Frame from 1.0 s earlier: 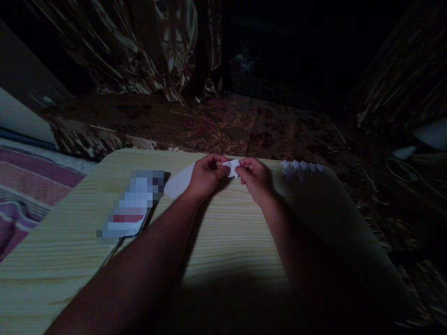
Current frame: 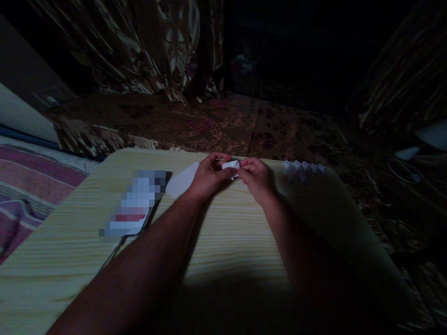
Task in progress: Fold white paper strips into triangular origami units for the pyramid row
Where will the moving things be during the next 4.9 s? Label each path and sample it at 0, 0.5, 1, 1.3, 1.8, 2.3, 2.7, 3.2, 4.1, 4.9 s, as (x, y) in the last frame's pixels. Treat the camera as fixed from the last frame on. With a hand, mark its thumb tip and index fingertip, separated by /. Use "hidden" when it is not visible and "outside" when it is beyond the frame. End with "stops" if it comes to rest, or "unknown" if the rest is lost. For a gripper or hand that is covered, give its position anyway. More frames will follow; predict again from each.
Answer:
left hand: (236, 170)/(230, 160) (235, 171)/(234, 165) (235, 175)/(232, 162) (235, 175)/(232, 162) (235, 171)/(234, 171) (234, 169)/(232, 170) (235, 169)/(232, 171) stops
right hand: (238, 170)/(242, 165) (236, 168)/(238, 165) (238, 167)/(238, 169) (237, 169)/(238, 170) (239, 168)/(240, 168) (240, 169)/(240, 166) (238, 169)/(237, 169) (238, 170)/(236, 171) (237, 171)/(233, 175) (237, 168)/(238, 175)

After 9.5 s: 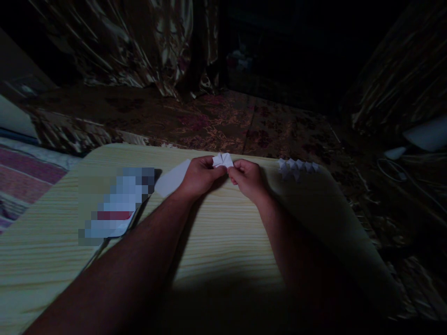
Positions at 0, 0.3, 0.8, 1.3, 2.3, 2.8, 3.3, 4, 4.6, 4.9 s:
small white folded paper unit: (223, 161) (223, 161) (221, 161) (222, 162) (224, 163) (222, 163) (222, 163) (222, 170) (224, 177) (223, 179)

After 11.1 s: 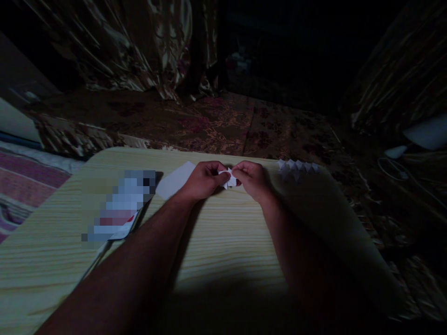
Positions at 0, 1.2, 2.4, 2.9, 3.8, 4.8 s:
small white folded paper unit: (228, 180) (228, 181) (229, 181) (227, 184) (233, 171) (230, 169)
right hand: (232, 172)/(233, 173) (232, 175)/(232, 175) (233, 173)/(234, 176) (232, 175)/(232, 178) (240, 165)/(241, 169) (233, 168)/(235, 169)

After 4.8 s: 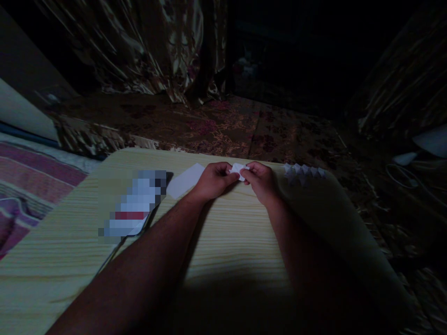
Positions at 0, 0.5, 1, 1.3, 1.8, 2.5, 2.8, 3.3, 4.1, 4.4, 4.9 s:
left hand: (241, 176)/(235, 177) (239, 176)/(235, 178) (238, 176)/(234, 177) (236, 172)/(232, 171) (237, 174)/(238, 169) (234, 171)/(231, 156) (235, 172)/(235, 167) (235, 172)/(234, 170) (232, 171)/(232, 170) (232, 172)/(232, 169) (236, 173)/(234, 171)
right hand: (241, 170)/(243, 172) (240, 172)/(245, 176) (248, 163)/(245, 173) (248, 166)/(248, 164) (235, 171)/(237, 165) (242, 172)/(241, 164) (240, 172)/(238, 168) (239, 172)/(238, 171) stops

